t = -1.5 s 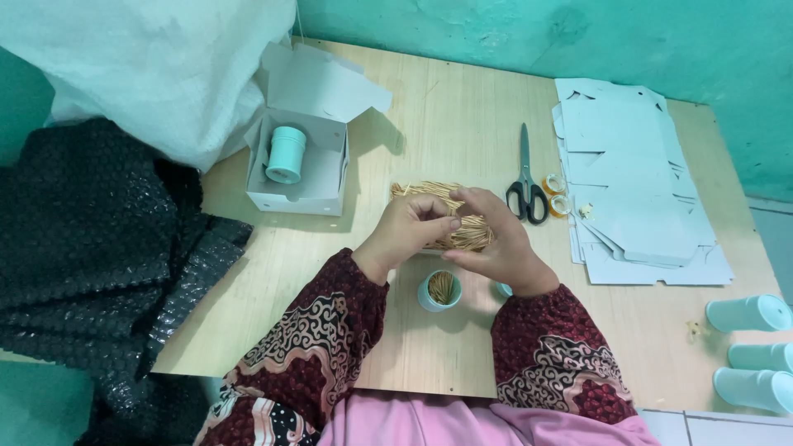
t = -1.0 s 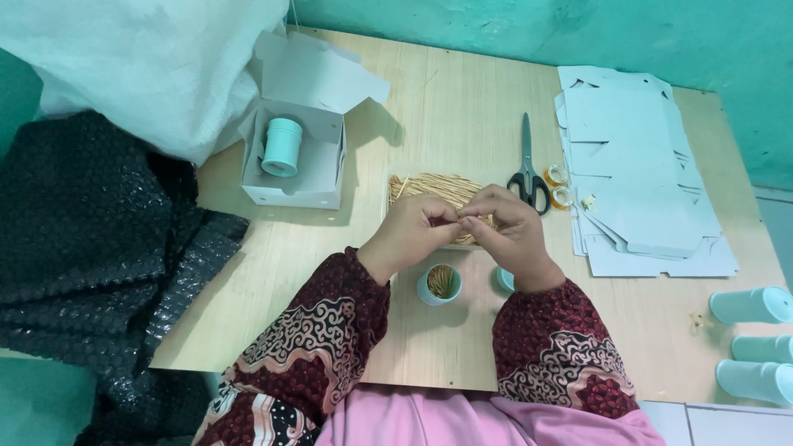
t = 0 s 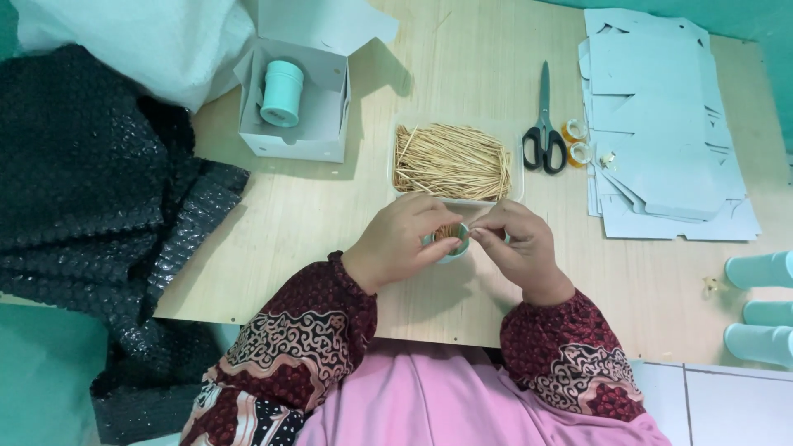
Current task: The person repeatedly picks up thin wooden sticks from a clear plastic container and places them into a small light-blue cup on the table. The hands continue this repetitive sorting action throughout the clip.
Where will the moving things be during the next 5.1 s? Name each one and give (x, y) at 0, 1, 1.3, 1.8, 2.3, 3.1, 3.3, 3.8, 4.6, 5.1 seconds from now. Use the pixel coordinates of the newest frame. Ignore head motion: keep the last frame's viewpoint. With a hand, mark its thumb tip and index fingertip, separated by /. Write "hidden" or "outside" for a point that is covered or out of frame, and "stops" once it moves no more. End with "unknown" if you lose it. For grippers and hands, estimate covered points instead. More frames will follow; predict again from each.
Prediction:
small bunch of wooden toothpicks: (465, 232) (453, 235) (452, 236) (449, 236) hidden hidden hidden hidden hidden hidden
left hand: (461, 239)/(458, 221) (457, 257)/(455, 220) (457, 257)/(456, 220) (458, 261)/(457, 217) (455, 251)/(453, 218) (446, 159)/(441, 159) (442, 159)/(437, 164) (442, 162)/(442, 154) (460, 168)/(463, 164) (449, 155)/(454, 152)
right hand: (469, 232)/(471, 227) (458, 231)/(458, 229) (460, 229)/(450, 228) (467, 236)/(465, 221) (457, 232)/(451, 221) (471, 164)/(466, 158) (461, 168)/(458, 159) (464, 164)/(462, 160) (476, 158)/(474, 139) (465, 172)/(460, 169)

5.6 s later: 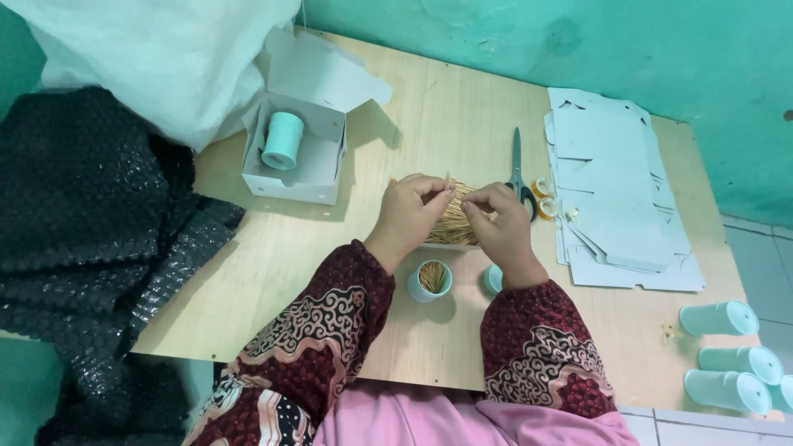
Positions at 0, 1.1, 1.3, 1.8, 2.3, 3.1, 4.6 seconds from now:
small bunch of wooden toothpicks: (447, 185) (435, 178) (433, 177) (452, 204) (449, 196) (456, 213) (463, 216)
left hand: (454, 192)/(455, 187) (440, 185)/(445, 191) (439, 184)/(443, 188) (452, 199)/(453, 198) (451, 198)/(452, 199) (462, 225)/(462, 220) (467, 226)/(466, 223)
right hand: (465, 203)/(462, 199) (457, 206)/(461, 191) (448, 220)/(457, 196) (451, 211)/(453, 218) (451, 211)/(461, 200) (432, 239)/(459, 181) (467, 215)/(465, 206)

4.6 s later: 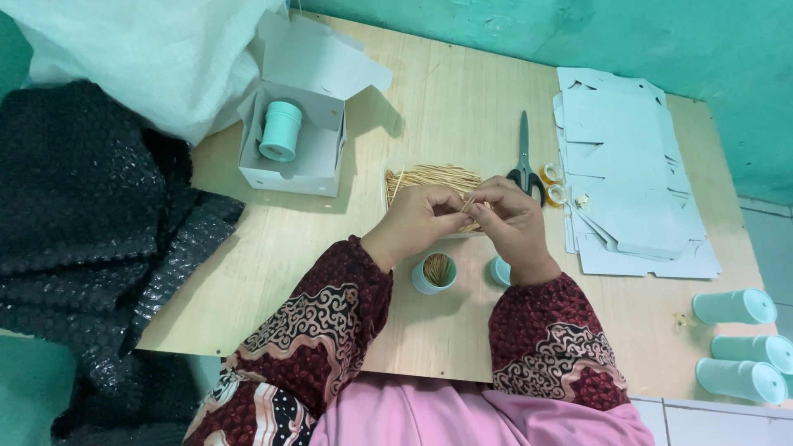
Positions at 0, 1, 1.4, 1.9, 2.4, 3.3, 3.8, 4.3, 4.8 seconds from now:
small bunch of wooden toothpicks: (467, 207) (463, 260) (445, 267) (437, 272) (436, 270) hidden hidden hidden hidden
left hand: (471, 217)/(470, 215) (455, 271)/(457, 266) (441, 293)/(444, 259) (439, 290)/(442, 255) (438, 286)/(440, 258) (433, 286)/(432, 270) (432, 284)/(437, 266) (447, 254)/(449, 243) (440, 193)/(440, 192)
right hand: (471, 206)/(468, 197) (464, 265)/(465, 260) (447, 271)/(444, 267) (449, 267)/(436, 259) (458, 268)/(439, 268) (464, 262)/(443, 260) (458, 259)/(440, 255) (469, 232)/(460, 225) (455, 208)/(450, 202)

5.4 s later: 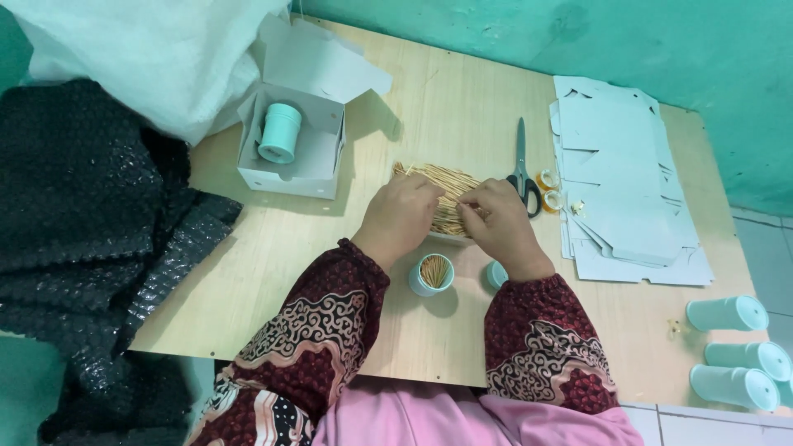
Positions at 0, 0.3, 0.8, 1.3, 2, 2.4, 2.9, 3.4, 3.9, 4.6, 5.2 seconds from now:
small bunch of wooden toothpicks: hidden hidden (452, 206) (457, 201) (443, 194) (448, 199) (455, 203) (459, 209) (457, 212) (462, 213) (468, 245)
left hand: (435, 198)/(437, 200) (431, 202)/(439, 199) (460, 210)/(457, 202) (455, 212)/(457, 206) (447, 201)/(445, 204) (453, 202)/(449, 206) (453, 213)/(453, 212) (464, 224)/(462, 220) (462, 224)/(462, 218) (461, 226)/(463, 223) (469, 248)/(469, 247)
right hand: (457, 206)/(455, 201) (459, 202)/(456, 197) (460, 203)/(457, 196) (460, 200)/(459, 194) (432, 243)/(464, 175) (435, 241)/(457, 182) (432, 244)/(470, 173) (432, 244)/(462, 180) (431, 243)/(457, 186) (468, 214)/(465, 203) (469, 246)/(468, 240)

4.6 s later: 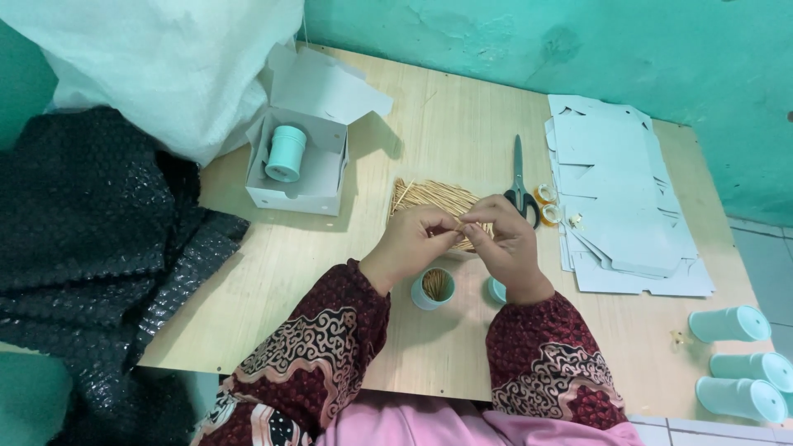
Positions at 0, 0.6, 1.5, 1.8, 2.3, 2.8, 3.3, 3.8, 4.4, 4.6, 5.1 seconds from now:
small bunch of wooden toothpicks: (460, 224) (466, 255) (465, 268) (444, 282) (437, 282) (434, 280) (434, 279) (434, 279) (436, 278) hidden hidden
left hand: (459, 237)/(462, 234) (467, 258)/(468, 258) (445, 257)/(451, 254) (433, 261)/(439, 259) (432, 265)/(427, 264) (435, 301)/(440, 266) (438, 303)/(435, 272) (440, 301)/(432, 272) (438, 296)/(435, 265) (441, 282)/(433, 266) (433, 276)/(424, 271)
right hand: (466, 225)/(462, 215) (468, 256)/(466, 250) (478, 263)/(477, 261) (455, 274)/(450, 273) (442, 279)/(424, 272) (441, 278)/(426, 270) (440, 278)/(426, 270) (440, 278)/(425, 270) (456, 279)/(438, 266) (453, 294)/(438, 276) (457, 274)/(443, 263)

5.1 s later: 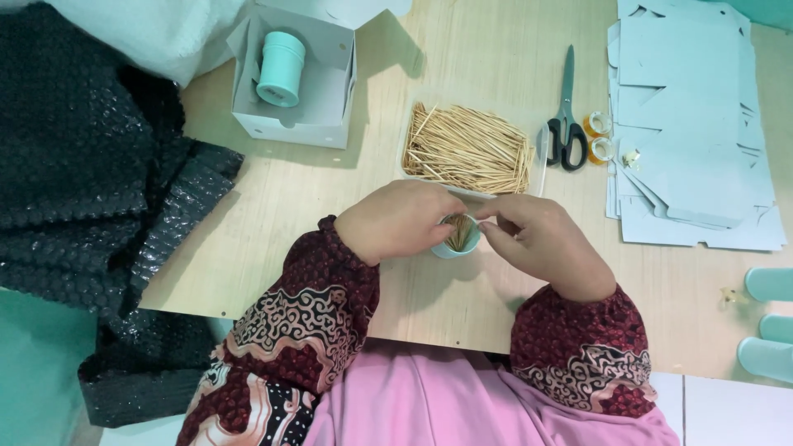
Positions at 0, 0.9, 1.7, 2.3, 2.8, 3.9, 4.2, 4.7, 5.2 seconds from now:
left hand: (456, 228)/(445, 221) (460, 223)/(449, 224) (462, 220)/(452, 213) (470, 144)/(458, 150) (465, 146)/(461, 153) (491, 165)/(497, 151) (489, 162)/(494, 157) (486, 170)/(492, 169) (488, 172)/(492, 170)
right hand: (485, 226)/(468, 213) (487, 228)/(471, 223) (493, 220)/(472, 208) (484, 160)/(477, 152) (483, 165)/(479, 158) (498, 145)/(496, 145) (492, 151)/(493, 142) (461, 188)/(512, 104) (459, 188)/(500, 119)

